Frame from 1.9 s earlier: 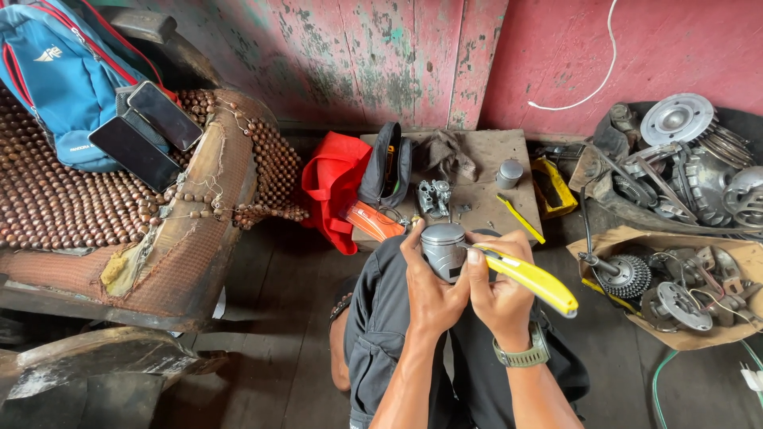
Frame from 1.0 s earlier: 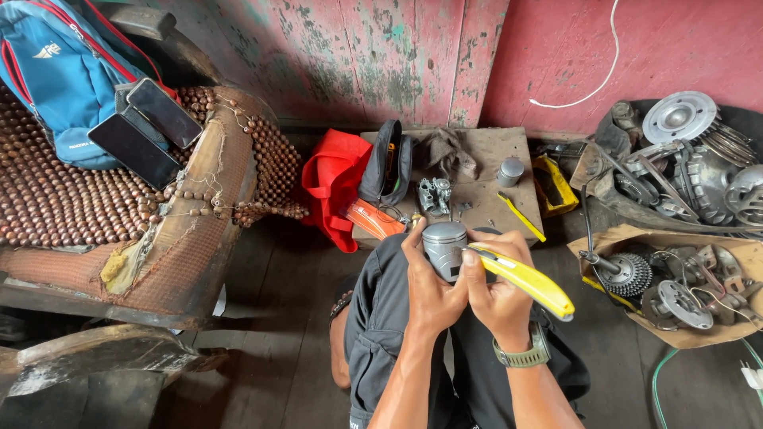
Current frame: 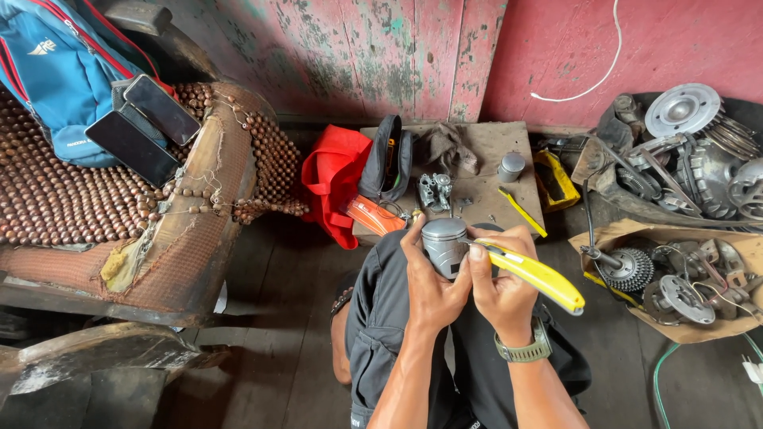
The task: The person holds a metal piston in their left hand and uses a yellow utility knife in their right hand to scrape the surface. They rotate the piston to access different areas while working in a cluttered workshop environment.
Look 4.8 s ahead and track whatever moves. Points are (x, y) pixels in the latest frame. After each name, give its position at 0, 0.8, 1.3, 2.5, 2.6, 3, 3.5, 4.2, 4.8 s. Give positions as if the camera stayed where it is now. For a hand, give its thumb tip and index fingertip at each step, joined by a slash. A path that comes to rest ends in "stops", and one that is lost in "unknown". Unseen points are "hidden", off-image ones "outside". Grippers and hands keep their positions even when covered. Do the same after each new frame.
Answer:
yellow utility knife: (532, 274) (539, 267) (544, 264) (538, 266) (529, 269) (531, 269) (555, 259) (554, 278) (523, 277)
left hand: (475, 258)/(422, 217) (475, 260)/(422, 218) (477, 261)/(427, 219) (477, 258)/(427, 216) (475, 255)/(426, 219) (476, 257)/(425, 217) (460, 262)/(420, 215) (465, 261)/(431, 213) (462, 256)/(427, 216)
right hand: (471, 246)/(476, 245) (479, 244)/(479, 244) (484, 244)/(485, 247) (478, 245)/(481, 247) (470, 248)/(476, 250) (472, 246)/(477, 250) (500, 244)/(481, 243) (491, 257)/(494, 248) (467, 248)/(474, 238)

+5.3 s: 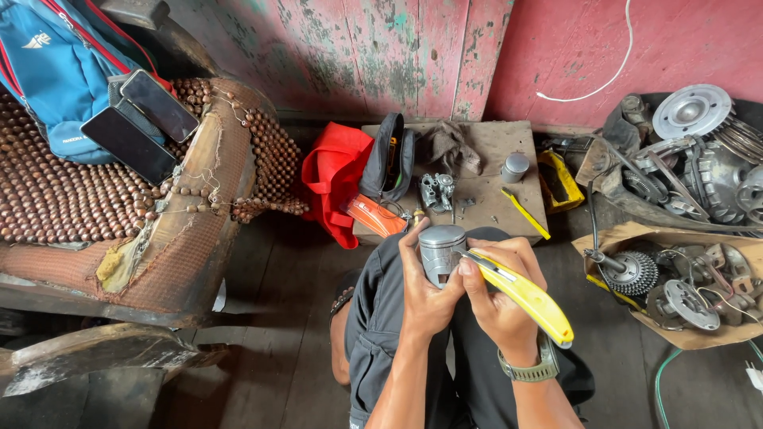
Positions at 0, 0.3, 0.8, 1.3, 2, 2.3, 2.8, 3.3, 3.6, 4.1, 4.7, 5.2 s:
yellow utility knife: (522, 293) (523, 293) (521, 298) (523, 297) (533, 293) (527, 296) (540, 290) (542, 289) (541, 290) (528, 295) (540, 289) (541, 287)
left hand: (467, 266)/(427, 223) (473, 269)/(428, 224) (472, 269)/(428, 224) (474, 272)/(427, 223) stops

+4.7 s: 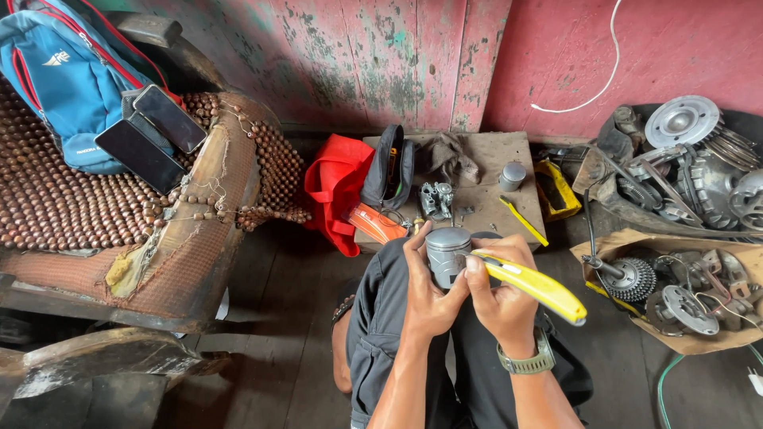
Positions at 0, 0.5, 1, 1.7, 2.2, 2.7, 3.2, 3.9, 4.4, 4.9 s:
yellow utility knife: (532, 284) (533, 281) (539, 275) (542, 276) (535, 278) (545, 275) (551, 274) (537, 278) (540, 278) (549, 273)
right hand: (471, 259)/(477, 257) (472, 258)/(477, 256) (480, 254)/(482, 254) (478, 253)/(482, 256) (474, 255)/(480, 258) (485, 252)/(488, 255) (492, 252)/(492, 256) (475, 255)/(480, 258) (478, 253)/(483, 256) (487, 250)/(488, 255)

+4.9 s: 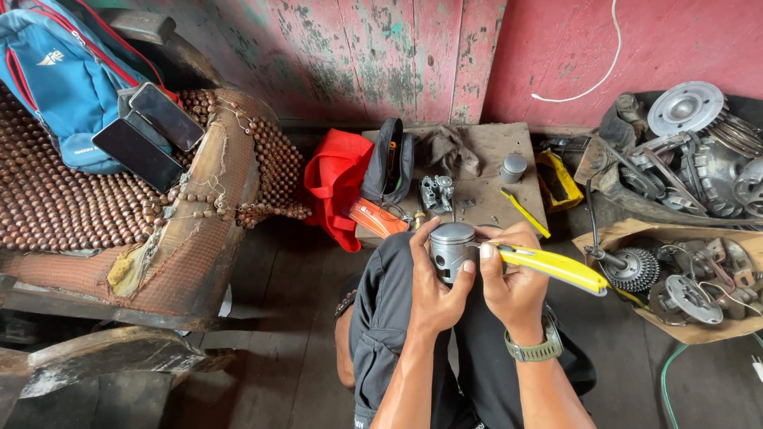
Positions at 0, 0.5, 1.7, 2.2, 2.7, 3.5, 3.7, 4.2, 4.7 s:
right hand: (487, 243)/(488, 248) (480, 245)/(485, 250) (488, 246)/(490, 251) (481, 248)/(488, 252) (477, 250)/(483, 255) (474, 252)/(480, 257) (480, 249)/(486, 257) stops

